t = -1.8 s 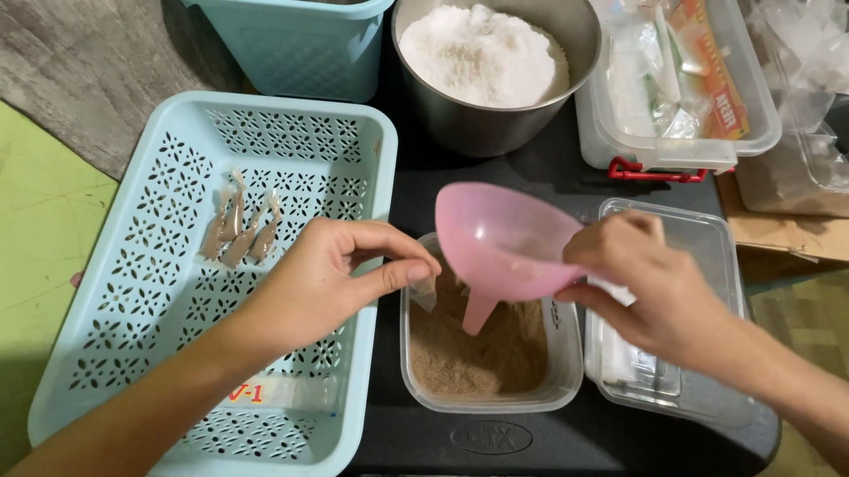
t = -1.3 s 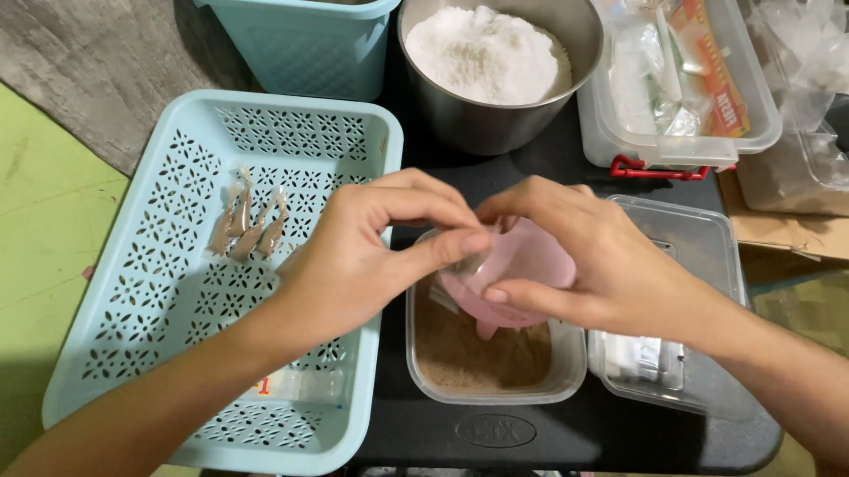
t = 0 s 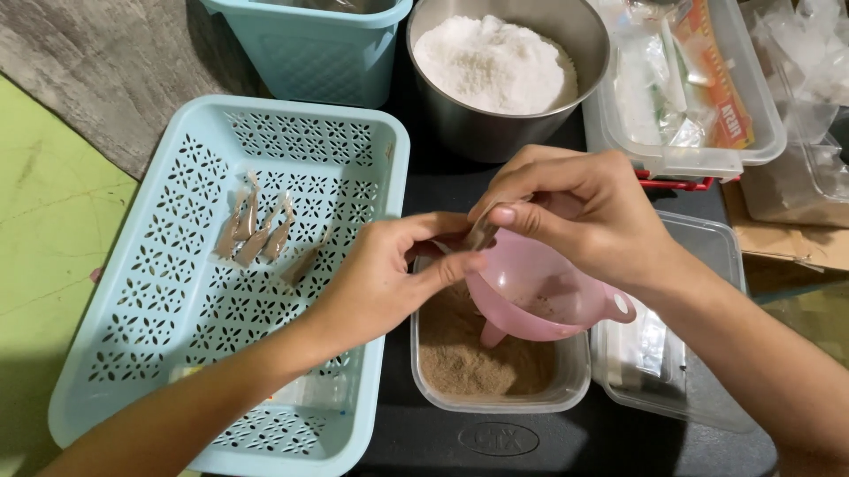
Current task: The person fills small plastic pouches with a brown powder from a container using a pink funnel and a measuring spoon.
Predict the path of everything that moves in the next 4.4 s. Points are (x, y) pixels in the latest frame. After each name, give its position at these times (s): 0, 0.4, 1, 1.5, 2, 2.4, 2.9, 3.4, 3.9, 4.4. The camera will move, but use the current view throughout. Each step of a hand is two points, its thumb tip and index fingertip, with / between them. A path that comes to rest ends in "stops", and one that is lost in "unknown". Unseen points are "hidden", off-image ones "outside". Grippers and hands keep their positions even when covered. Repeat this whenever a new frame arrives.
small pouch of brown powder: (478, 238) (485, 227) (469, 233) (472, 240) (493, 218) (465, 238) (460, 259) (462, 238) (471, 234) (465, 244)
left hand: (484, 264)/(497, 226) (476, 261)/(487, 248) (470, 250)/(490, 234) (467, 247)/(483, 242) (473, 263)/(483, 256) (470, 251)/(483, 234) (478, 266)/(468, 260) (475, 261)/(475, 244) (461, 247)/(450, 267) (463, 249)/(439, 277)
right hand: (491, 215)/(479, 219) (508, 184)/(493, 187) (464, 235)/(469, 230) (472, 220)/(470, 222) (528, 150)/(532, 154) (473, 227)/(464, 228) (459, 258)/(461, 248) (473, 222)/(482, 221) (498, 207)/(502, 209) (482, 218)/(488, 226)

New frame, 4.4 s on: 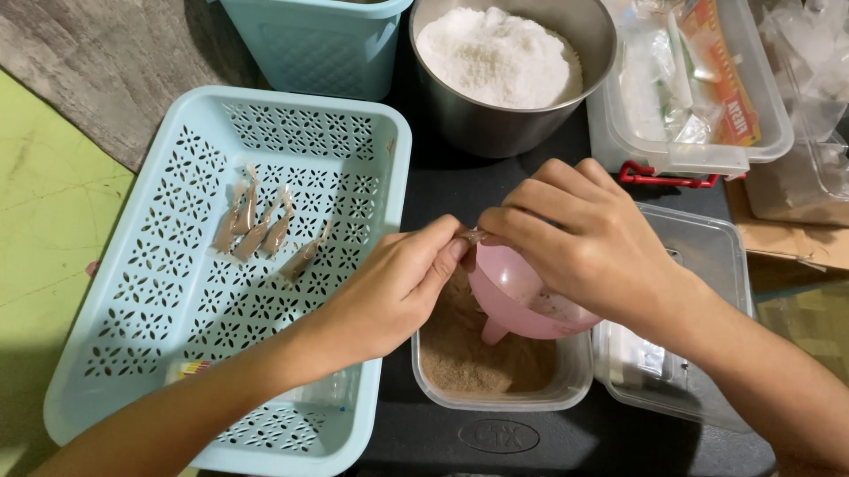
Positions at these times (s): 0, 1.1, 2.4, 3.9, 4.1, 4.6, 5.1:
small pouch of brown powder: (470, 241) (485, 250) (471, 216) (483, 285) (476, 284) (478, 272) (465, 283)
left hand: (467, 246)/(443, 274) (479, 273)/(486, 255) (467, 249)/(470, 229) (478, 274)/(483, 264) (476, 263)/(481, 252) (478, 271)/(483, 254) (465, 259)/(477, 244)
right hand: (487, 215)/(493, 223) (522, 200)/(510, 215) (458, 311)/(488, 259) (492, 261)/(489, 252) (484, 259)/(489, 239) (491, 256)/(494, 251) (486, 261)/(487, 250)

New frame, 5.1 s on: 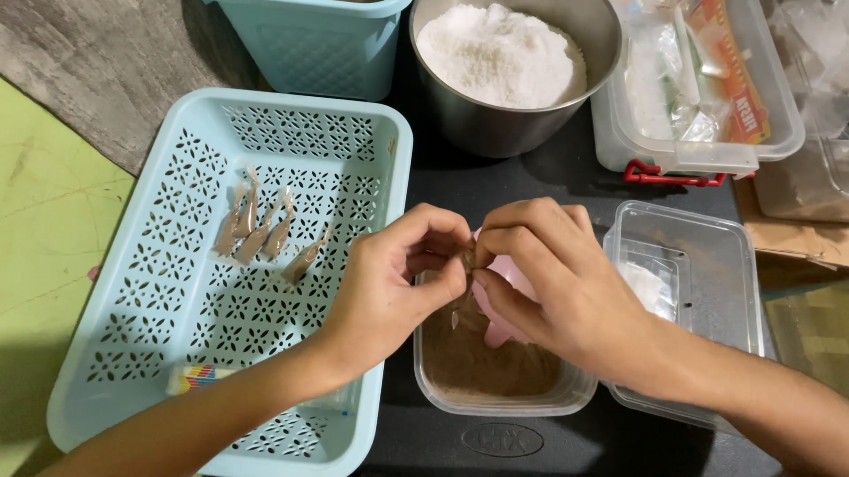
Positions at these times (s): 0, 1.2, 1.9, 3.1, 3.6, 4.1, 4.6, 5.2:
small pouch of brown powder: (464, 289) (496, 324) (486, 317) (481, 314) (482, 299) (490, 334) (450, 289) hidden
left hand: (465, 264)/(477, 249) (492, 301)/(501, 297) (484, 289)/(486, 280) (476, 290)/(480, 282) (485, 286)/(512, 241) (504, 300)/(519, 316) (468, 271)/(476, 267) (326, 234)/(286, 240)
right hand: (486, 266)/(486, 255) (514, 284)/(501, 291) (501, 277)/(497, 267) (492, 286)/(496, 267) (521, 263)/(516, 247) (519, 263)/(514, 254) (550, 194)/(532, 180) (504, 270)/(494, 256)

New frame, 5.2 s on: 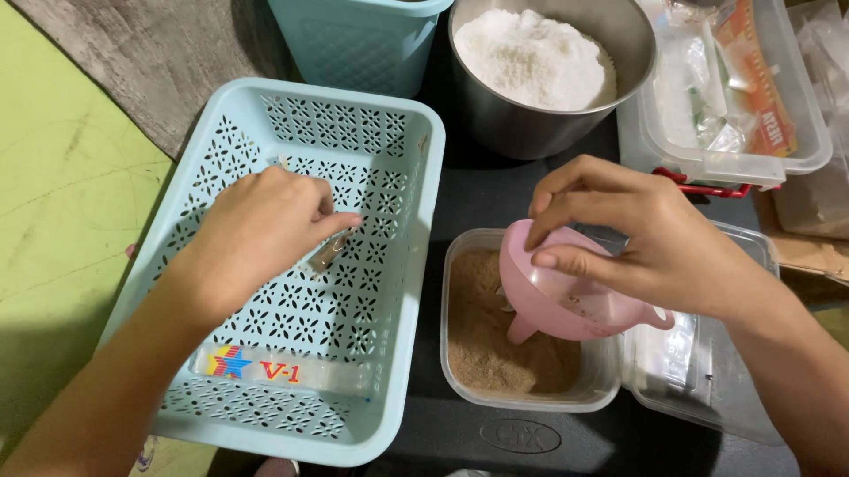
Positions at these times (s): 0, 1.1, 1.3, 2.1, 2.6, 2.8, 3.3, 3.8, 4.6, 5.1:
empty clear plastic pouch: hidden hidden hidden (682, 288) (590, 273) (538, 372) (506, 305) (496, 309) (493, 301) (485, 309)
left hand: (359, 223)/(319, 227) (502, 411)/(489, 393) (502, 410)/(487, 392) (515, 377)/(521, 369) (491, 264)/(495, 276) (487, 252)/(506, 273) (513, 314)/(517, 288) (511, 306)/(514, 296) (516, 299)/(515, 297) (501, 298)/(516, 304)
right hand: (542, 262)/(531, 248) (644, 295)/(649, 241) (640, 313)/(631, 255) (685, 275)/(674, 288) (624, 228)/(610, 244) (542, 346)/(522, 336) (507, 290)/(505, 280) (508, 289)/(508, 293) (524, 297)/(518, 304) (519, 318)/(525, 314)

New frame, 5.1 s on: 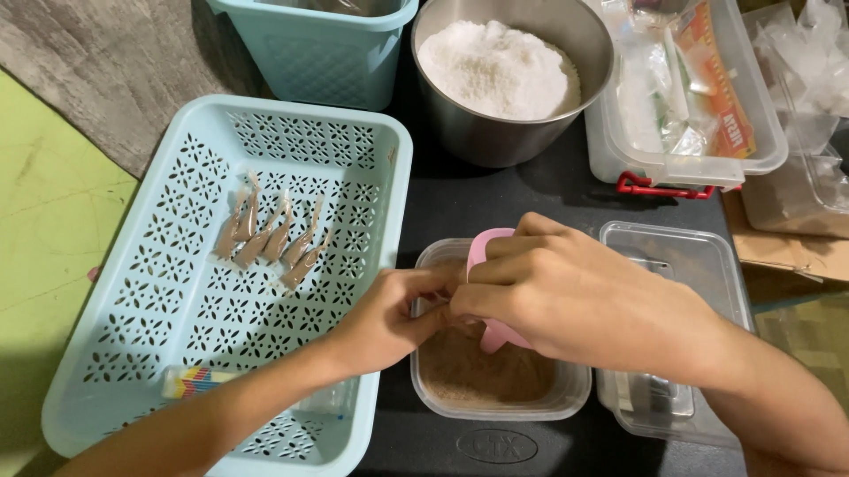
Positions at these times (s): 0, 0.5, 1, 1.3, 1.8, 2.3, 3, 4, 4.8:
empty clear plastic pouch: (448, 318) (435, 337) (441, 323) (435, 327) (432, 335) (434, 313) (461, 296) (456, 306) (457, 296)
left hand: (465, 306)/(479, 312) (475, 309)/(483, 304) (474, 302)/(481, 301) (470, 297)/(483, 297) (469, 301)/(478, 293) (453, 296)/(470, 305) (458, 290)/(468, 302) (456, 304)/(482, 301) (464, 298)/(475, 307)
right hand: (481, 326)/(486, 322) (475, 326)/(454, 287) (479, 284)/(469, 275) (473, 283)/(481, 284) (476, 276)/(472, 281) (436, 277)/(480, 296) (473, 276)/(461, 262) (461, 283)/(477, 272) (477, 262)/(477, 265)

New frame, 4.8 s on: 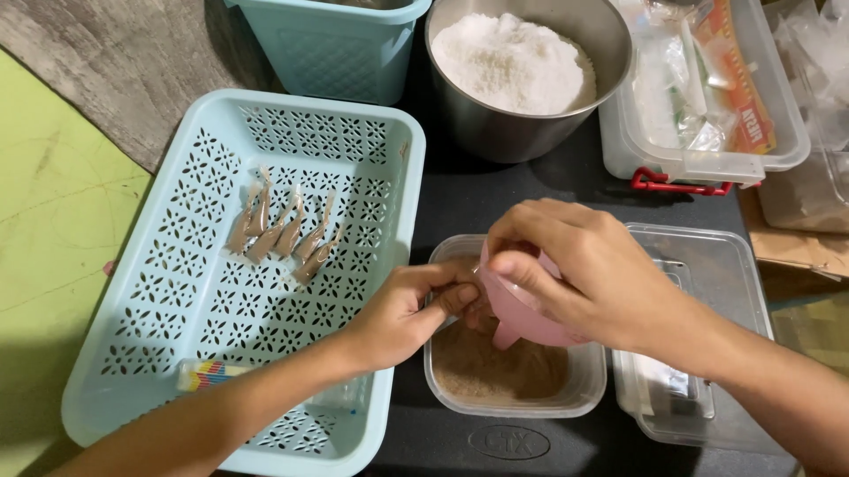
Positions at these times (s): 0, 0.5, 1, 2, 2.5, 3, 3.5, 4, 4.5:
empty clear plastic pouch: (471, 294) (457, 328) (451, 329) (460, 313) (459, 316) (459, 318) (462, 310) (456, 319) (469, 307)
left hand: (477, 295)/(489, 305) (479, 292)/(493, 300) (481, 302)/(490, 313) (477, 297)/(496, 299) (477, 296)/(504, 274) (481, 299)/(490, 312) (477, 297)/(494, 296) (480, 296)/(489, 310) (477, 310)/(476, 319)
right hand: (494, 260)/(492, 262) (490, 252)/(481, 264) (474, 268)/(507, 292) (490, 274)/(488, 266) (501, 261)/(496, 259) (493, 272)/(491, 282) (483, 265)/(490, 261) (484, 267)/(495, 272) (478, 279)/(504, 281)

